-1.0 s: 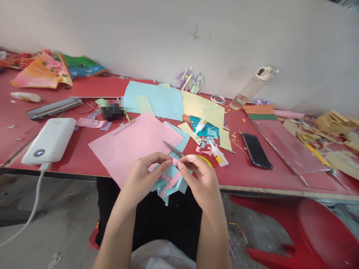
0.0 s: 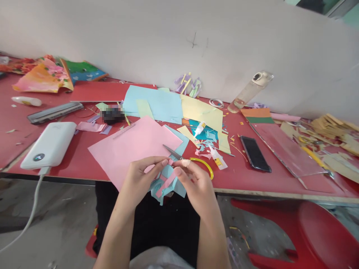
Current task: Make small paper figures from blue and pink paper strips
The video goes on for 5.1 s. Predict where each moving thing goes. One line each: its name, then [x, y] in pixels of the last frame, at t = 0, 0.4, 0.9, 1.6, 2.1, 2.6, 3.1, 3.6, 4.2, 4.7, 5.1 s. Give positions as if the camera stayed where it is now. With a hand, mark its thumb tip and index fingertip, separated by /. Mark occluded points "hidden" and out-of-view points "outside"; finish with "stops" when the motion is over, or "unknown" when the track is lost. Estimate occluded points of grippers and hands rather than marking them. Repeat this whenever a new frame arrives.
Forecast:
blue and pink paper figure: [167, 182] [167, 181] [175, 184] [173, 175] [170, 167] [179, 153] stops
large pink paper sheet: [133, 149] [133, 149] [135, 150] [135, 147] [122, 140] [158, 150] [168, 162] [193, 194] [206, 210] [187, 201] [170, 159]
left hand: [169, 159]/[171, 161] [159, 154]/[165, 157] [139, 174]/[143, 177] [121, 175]/[129, 167] [92, 159]/[98, 147] [141, 186]/[151, 174] [184, 215]/[195, 217] [150, 193]/[163, 196] [152, 141]/[153, 146] [153, 143]/[158, 139] unknown
right hand: [175, 165]/[172, 164] [174, 165]/[173, 162] [187, 163]/[186, 160] [184, 159]/[182, 156] [179, 154]/[180, 150] [207, 156]/[191, 142] [197, 162]/[195, 155] [225, 186]/[221, 174] [249, 206]/[247, 199] [228, 193]/[229, 184] [212, 151]/[217, 141]

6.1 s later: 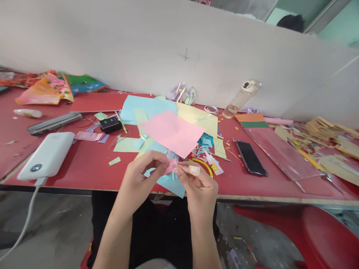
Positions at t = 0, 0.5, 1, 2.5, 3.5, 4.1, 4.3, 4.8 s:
small pink paper strip: [172, 165] [173, 175] [169, 200] [171, 215] [171, 213] [173, 197] [173, 194] [175, 192]
left hand: [166, 164]/[169, 167] [168, 175]/[176, 175] [166, 190]/[166, 199] [169, 206]/[160, 210] [168, 201]/[171, 206] [165, 200]/[179, 182] [167, 204]/[182, 182] [165, 203]/[183, 182]
right hand: [175, 168]/[176, 168] [176, 173]/[175, 171] [171, 189]/[172, 192] [172, 206]/[168, 207] [176, 202]/[171, 201] [182, 188]/[177, 186] [181, 186]/[175, 185] [183, 183]/[180, 187]

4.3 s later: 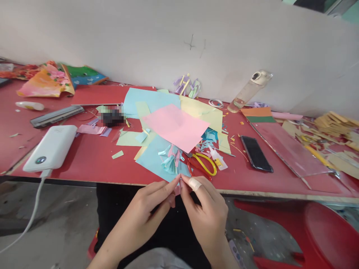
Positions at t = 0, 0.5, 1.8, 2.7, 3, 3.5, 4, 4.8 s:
small pink paper strip: [177, 188] [179, 187] [163, 209] [165, 203] [166, 203] [167, 201] [166, 199] [175, 191]
left hand: [171, 198]/[187, 176] [169, 197]/[188, 176] [169, 189]/[170, 170] [169, 185]/[171, 174] [172, 186]/[173, 175] [169, 182]/[171, 176] [173, 184]/[173, 177] [170, 186]/[177, 179]
right hand: [185, 181]/[180, 179] [187, 178]/[184, 181] [174, 193]/[169, 193] [176, 190]/[171, 191] [176, 192]/[171, 194] [180, 190]/[173, 189] [176, 188]/[173, 193] [184, 182]/[181, 184]

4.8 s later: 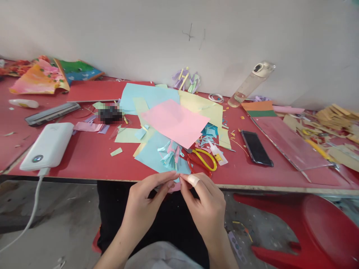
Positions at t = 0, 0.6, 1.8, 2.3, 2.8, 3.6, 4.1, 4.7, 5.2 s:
blue and pink paper figure: [171, 155] [171, 155] [170, 173] [175, 179] [178, 172] [175, 178] [173, 190] [171, 200] [173, 193]
small pink paper strip: [174, 187] [174, 186] [185, 170] [183, 154] [186, 145] [179, 163] [180, 169] [183, 172] [182, 172]
left hand: [170, 183]/[176, 175] [171, 185]/[182, 176] [163, 161]/[169, 163] [169, 170]/[174, 172] [169, 161]/[177, 164] [167, 162]/[168, 162] [170, 171]/[171, 175] [168, 170]/[167, 182] [174, 170]/[175, 173]
right hand: [184, 178]/[181, 180] [183, 177]/[181, 182] [200, 158]/[196, 155] [193, 150]/[194, 149] [192, 148]/[193, 144] [182, 164]/[181, 164] [186, 170]/[182, 170] [188, 172]/[185, 172] [191, 169]/[189, 161]

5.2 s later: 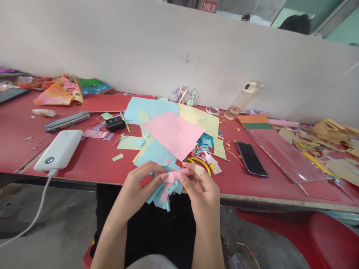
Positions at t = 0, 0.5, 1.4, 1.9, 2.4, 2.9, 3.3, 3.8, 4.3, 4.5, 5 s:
blue and pink paper figure: [163, 191] [162, 189] [174, 194] [176, 193] [171, 193] [165, 193] [164, 195] [163, 198] [164, 197] [165, 195] [167, 192]
small pink paper strip: [174, 176] [175, 176] [186, 162] [184, 165] [180, 165] [178, 165] [174, 167] [175, 169] [175, 178] [176, 179] [175, 172]
left hand: [167, 173]/[168, 177] [162, 173]/[165, 179] [172, 183]/[179, 183] [174, 179]/[176, 177] [174, 175]/[176, 178] [170, 176]/[171, 178] [170, 178]/[171, 182] [171, 180]/[172, 177] [173, 181]/[175, 180] [173, 180]/[175, 182] [169, 176]/[172, 172]
right hand: [182, 173]/[181, 166] [183, 176]/[184, 179] [185, 168]/[186, 164] [183, 167]/[186, 164] [181, 166]/[183, 165] [181, 171]/[180, 171] [178, 175]/[176, 174] [177, 177]/[176, 178] [177, 178]/[176, 182] stops

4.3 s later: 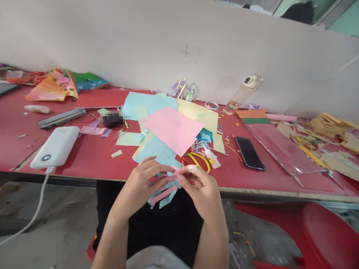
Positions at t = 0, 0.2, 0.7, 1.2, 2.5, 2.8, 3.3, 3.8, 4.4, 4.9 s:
blue and pink paper figure: [164, 192] [166, 190] [167, 187] [167, 188] [166, 188] [166, 189] [163, 191] [162, 195] [160, 199] [163, 193]
left hand: [173, 176]/[175, 175] [173, 175]/[175, 177] [168, 171]/[172, 167] [171, 172]/[176, 172] [169, 177]/[177, 173] [170, 176]/[175, 177] [171, 177]/[173, 178] [171, 178]/[171, 181] stops
right hand: [177, 173]/[176, 177] [178, 173]/[177, 177] [178, 174]/[176, 176] [179, 175]/[176, 177] [175, 175]/[173, 169] [177, 174]/[176, 172] [175, 174]/[175, 173] [173, 174]/[172, 174] [173, 174]/[172, 171] [174, 173]/[175, 171]

